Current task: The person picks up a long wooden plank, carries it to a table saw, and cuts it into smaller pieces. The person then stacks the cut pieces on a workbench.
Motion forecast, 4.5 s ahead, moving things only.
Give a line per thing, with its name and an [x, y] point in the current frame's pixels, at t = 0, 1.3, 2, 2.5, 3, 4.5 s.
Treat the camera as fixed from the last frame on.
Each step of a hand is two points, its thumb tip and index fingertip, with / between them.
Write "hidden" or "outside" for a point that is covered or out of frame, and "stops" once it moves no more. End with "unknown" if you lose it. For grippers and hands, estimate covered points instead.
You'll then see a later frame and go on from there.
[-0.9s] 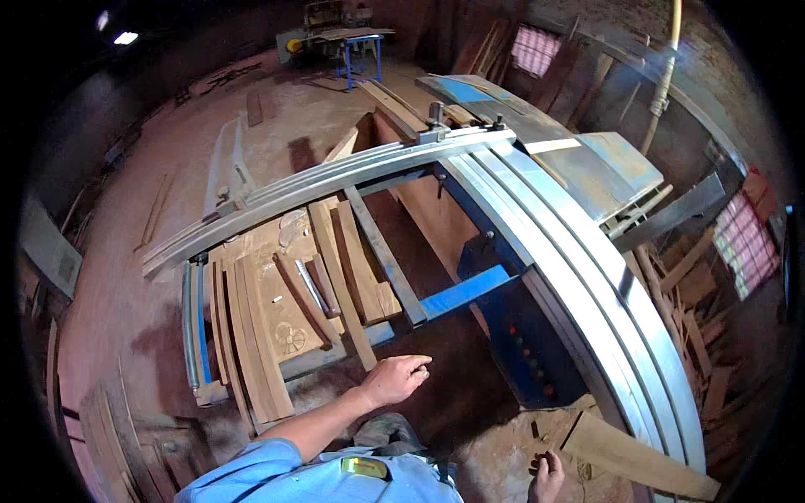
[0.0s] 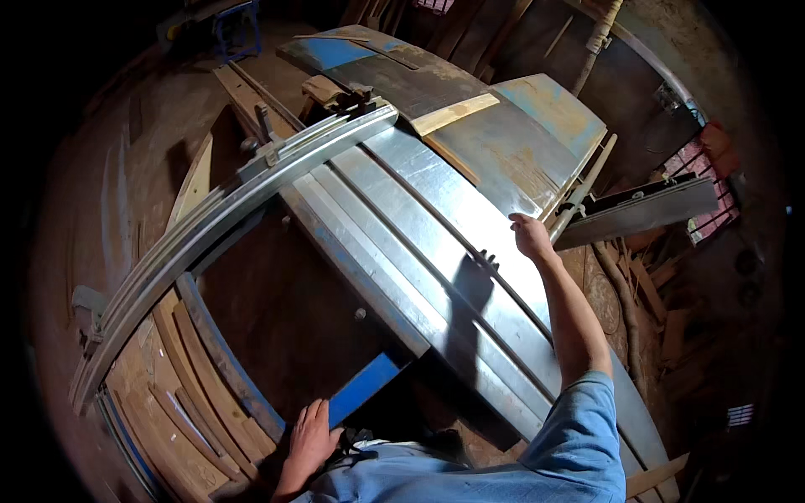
short light wooden plank: [454, 114] [491, 125] [518, 213] [246, 407] outside outside
left hand: [338, 431]/[325, 403] [332, 436]/[324, 414] [348, 427]/[330, 403] outside/[281, 481] outside outside
right hand: [517, 226]/[511, 218] [479, 162]/[485, 159] [530, 232]/[520, 236] [345, 356]/[330, 316] outside outside

